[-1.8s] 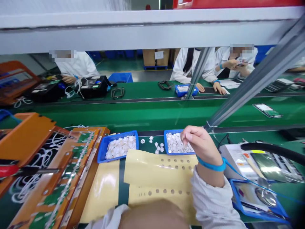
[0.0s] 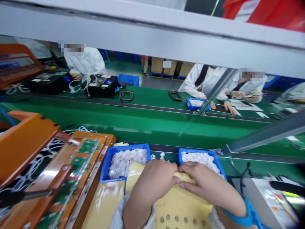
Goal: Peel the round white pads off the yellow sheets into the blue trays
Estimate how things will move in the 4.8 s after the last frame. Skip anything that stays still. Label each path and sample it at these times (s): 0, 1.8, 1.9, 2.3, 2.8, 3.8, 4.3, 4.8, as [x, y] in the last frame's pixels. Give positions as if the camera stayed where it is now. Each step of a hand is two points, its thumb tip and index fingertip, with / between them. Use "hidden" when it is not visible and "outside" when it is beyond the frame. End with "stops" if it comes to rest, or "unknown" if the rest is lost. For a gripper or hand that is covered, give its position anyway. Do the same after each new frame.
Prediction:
yellow backing sheet with round pads: [164, 177] [176, 157] [178, 154] [177, 146] [166, 153] [168, 153] [171, 159] [165, 156]
left hand: [178, 177]/[172, 178] [165, 156]/[165, 157] [166, 154]/[166, 156] [167, 150]/[170, 150] [162, 154]/[165, 152] unknown

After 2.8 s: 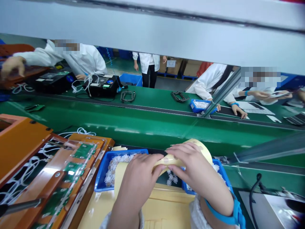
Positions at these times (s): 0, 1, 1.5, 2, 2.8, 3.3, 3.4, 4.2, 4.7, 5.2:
yellow backing sheet with round pads: [164, 162] [169, 162] [173, 169] [166, 166] [166, 164] [185, 122] [188, 120] [191, 123] [192, 123] [195, 125]
right hand: [170, 163]/[165, 153] [163, 161]/[165, 154] [161, 161]/[163, 156] [167, 164]/[170, 160] [168, 161]/[167, 155] [173, 159]/[172, 163] [169, 157]/[168, 160] [177, 148]/[174, 148] [176, 148]/[172, 149] [178, 148]/[175, 152]

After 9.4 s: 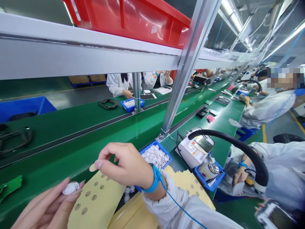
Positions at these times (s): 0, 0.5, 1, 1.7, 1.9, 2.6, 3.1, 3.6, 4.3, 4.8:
small round adhesive pad: [93, 167] [92, 171] [90, 174] [83, 182] [83, 183] [81, 184] [82, 184] stops
right hand: [93, 164]/[102, 167] [90, 167]/[101, 169] [91, 169]/[96, 173] [86, 176]/[88, 183] [86, 178]/[88, 185] [84, 179]/[87, 187] [85, 179]/[87, 186] [84, 179]/[87, 185] [86, 178]/[89, 185] [86, 177]/[90, 184]

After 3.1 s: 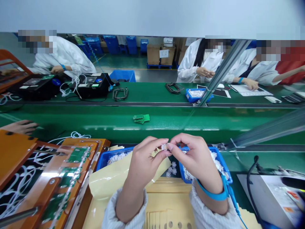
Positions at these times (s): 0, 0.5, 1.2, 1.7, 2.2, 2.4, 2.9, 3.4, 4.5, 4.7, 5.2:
left hand: [170, 148]/[169, 142] [170, 148]/[169, 142] [170, 148]/[170, 142] [170, 148]/[170, 143] [170, 149]/[170, 143] [170, 149]/[170, 143] [170, 149]/[170, 143] [170, 148]/[170, 144] [173, 157]/[170, 147] [174, 157]/[169, 147] [166, 148]/[169, 143]
right hand: [168, 144]/[169, 151] [168, 144]/[169, 150] [168, 144]/[169, 150] [169, 143]/[169, 150] [169, 143]/[170, 150] [169, 143]/[169, 150] [169, 143]/[169, 150] [169, 144]/[170, 150] [170, 151]/[169, 160] [169, 152]/[169, 161] [172, 151]/[172, 158]

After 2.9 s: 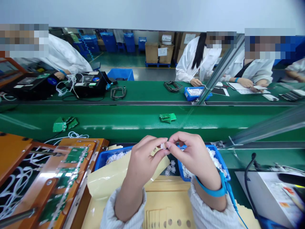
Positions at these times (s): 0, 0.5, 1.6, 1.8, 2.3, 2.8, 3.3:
left hand: [168, 148]/[168, 142] [168, 147]/[168, 142] [172, 156]/[168, 146] [172, 156]/[168, 145] [164, 147]/[167, 142] [166, 145]/[166, 150] [163, 139]/[159, 152]
right hand: [167, 142]/[168, 149] [167, 142]/[168, 149] [168, 150]/[168, 159] [168, 151]/[168, 160] [170, 150]/[171, 157] [169, 151]/[169, 159] [164, 150]/[166, 158]

